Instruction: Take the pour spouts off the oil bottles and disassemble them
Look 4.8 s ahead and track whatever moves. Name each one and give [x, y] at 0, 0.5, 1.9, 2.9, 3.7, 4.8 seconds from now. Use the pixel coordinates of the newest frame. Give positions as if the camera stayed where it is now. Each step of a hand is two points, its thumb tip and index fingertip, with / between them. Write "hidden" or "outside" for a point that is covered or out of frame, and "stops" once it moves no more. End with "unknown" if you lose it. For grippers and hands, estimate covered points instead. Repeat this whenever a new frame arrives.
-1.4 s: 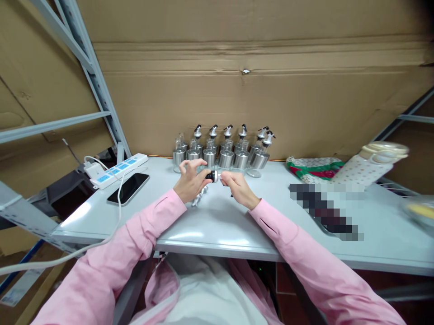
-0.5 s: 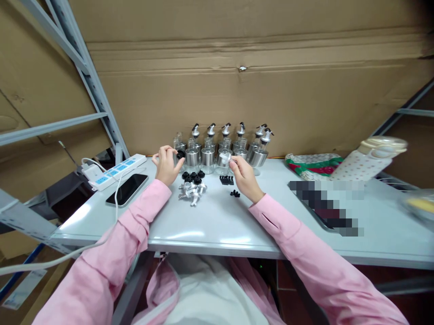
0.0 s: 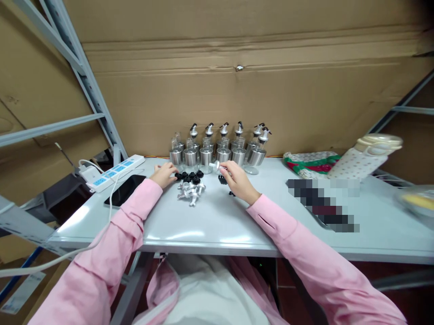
silver pour spout body: [216, 167] [206, 185] [200, 196] hidden hidden hidden
glass oil bottle with steel sleeve: [256, 157] [256, 157] [256, 157] [258, 163] [224, 200] [220, 213]
silver pour spout body: [264, 135] [264, 135] [264, 135] [270, 141] [226, 162] [230, 167]
black rubber spout stopper: [262, 142] [262, 142] [262, 142] [268, 148] [225, 170] [229, 176]
black spout lever cap: [268, 131] [268, 131] [268, 131] [273, 134] [228, 151] [233, 156]
left hand: [176, 177]/[178, 174] [173, 176]/[180, 176] [196, 200]/[202, 191] [202, 204]/[203, 203] [230, 223]/[233, 199] [224, 245]/[232, 225]
right hand: [221, 169]/[217, 170] [213, 184]/[206, 184] [207, 200]/[200, 194] [258, 151]/[264, 151] [227, 167]/[219, 163] [234, 171]/[223, 172]

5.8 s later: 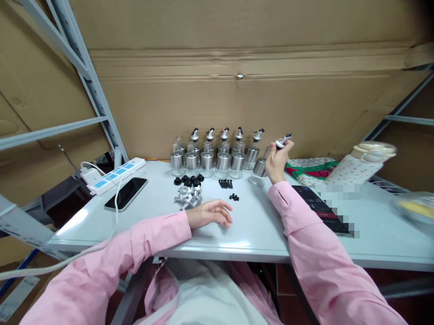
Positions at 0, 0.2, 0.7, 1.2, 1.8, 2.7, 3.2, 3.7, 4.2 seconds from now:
silver pour spout body: [281, 143] [267, 147] [261, 149] [270, 152] [267, 150] [210, 201] [210, 204] [211, 201] [215, 204]
black rubber spout stopper: [279, 148] [266, 151] [260, 155] [269, 157] [266, 155] [208, 207] [206, 210] [206, 205] [210, 209]
black spout lever cap: [288, 136] [269, 141] [262, 142] [272, 145] [270, 143] [214, 193] [214, 196] [217, 198] [218, 195]
left hand: [225, 221]/[231, 211] [225, 220]/[231, 212] [225, 215]/[230, 210] [225, 215]/[230, 210] [225, 214]/[230, 209] [213, 190]/[215, 206] [213, 203]/[211, 216] [208, 183]/[210, 211] [219, 193]/[210, 214]
right hand: [273, 143]/[278, 140] [260, 150]/[266, 146] [253, 154]/[257, 148] [262, 155]/[268, 150] [260, 152]/[263, 150] [214, 202]/[213, 190] [213, 209]/[210, 191] [210, 204]/[211, 196] [214, 209]/[214, 194]

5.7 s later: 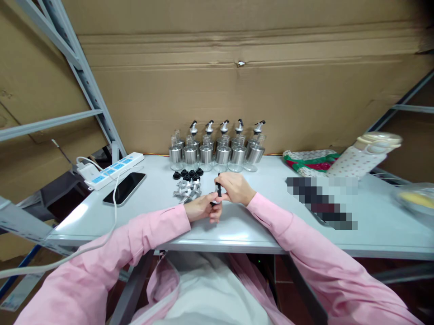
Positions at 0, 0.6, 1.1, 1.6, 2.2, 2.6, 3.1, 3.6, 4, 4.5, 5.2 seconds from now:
black spout lever cap: [219, 189] [220, 190] [219, 188] [223, 187] [237, 179] [237, 179] [240, 176] [235, 177] stops
right hand: [217, 203]/[215, 186] [217, 200]/[219, 189] [214, 194]/[220, 188] [224, 180]/[224, 187] [237, 172]/[236, 178] [238, 180]/[238, 178] [241, 178]/[236, 178] [241, 175]/[234, 177] [239, 178]/[233, 176] stops

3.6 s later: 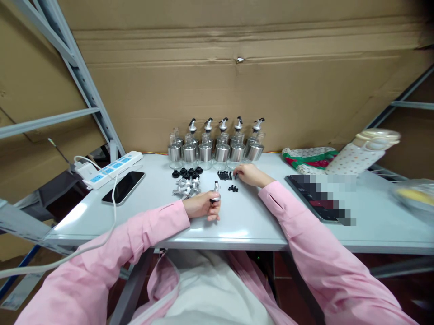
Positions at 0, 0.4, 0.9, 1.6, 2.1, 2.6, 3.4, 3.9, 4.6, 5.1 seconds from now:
left hand: [222, 194]/[213, 204] [221, 194]/[213, 204] [221, 193]/[214, 204] [221, 193]/[213, 204] [221, 192]/[214, 205] [221, 191]/[214, 204] [220, 188]/[212, 205] [208, 181]/[203, 203] [215, 183]/[218, 205] [214, 181]/[212, 203]
right hand: [240, 173]/[233, 175] [238, 176]/[232, 174] [238, 175]/[232, 175] [237, 177]/[231, 177] [234, 175]/[227, 176] [237, 175]/[223, 176] [227, 168]/[217, 161] [216, 186]/[209, 184] [217, 183]/[218, 188] [217, 182]/[217, 185]

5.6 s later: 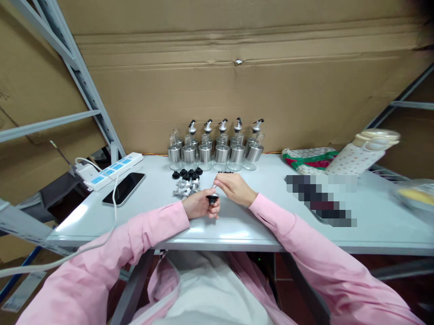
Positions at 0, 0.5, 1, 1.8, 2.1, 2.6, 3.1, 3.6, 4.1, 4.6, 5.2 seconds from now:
small black spout tip: [216, 183] [222, 175] [227, 167] [234, 183] [234, 184] [232, 186] [233, 188] [233, 187] [232, 187] [232, 188] hidden
right hand: [214, 182]/[219, 189] [214, 179]/[227, 188] [226, 167]/[228, 167] [235, 186]/[235, 183] [238, 186]/[234, 184] [237, 187]/[230, 188] [243, 191]/[232, 188] [237, 193]/[228, 187] [233, 195]/[225, 188] [232, 193]/[224, 184] [222, 198]/[213, 190]

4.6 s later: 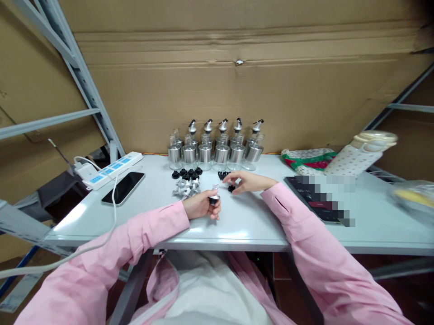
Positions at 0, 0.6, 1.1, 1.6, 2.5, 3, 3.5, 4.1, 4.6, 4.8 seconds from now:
silver pour spout body: [215, 193] [217, 194] [212, 185] [217, 177] [218, 176] [212, 169] [218, 158] [222, 156] stops
black rubber spout stopper: [213, 200] [213, 199] [207, 187] [212, 178] [212, 176] [206, 169] [173, 162] [172, 179] [174, 177] [177, 177]
left hand: [219, 188]/[216, 206] [213, 183]/[214, 207] [206, 172]/[210, 195] [217, 165]/[208, 185] [218, 167]/[207, 184] [210, 167]/[204, 174] [168, 162]/[175, 161] [169, 180]/[174, 180] [174, 179]/[178, 177] [176, 178]/[180, 176]
right hand: [232, 193]/[223, 184] [222, 198]/[213, 190] [216, 186]/[213, 182] [221, 184]/[218, 180] [220, 179]/[227, 182] [213, 162]/[224, 176] [221, 154]/[223, 167] [225, 154]/[226, 167] stops

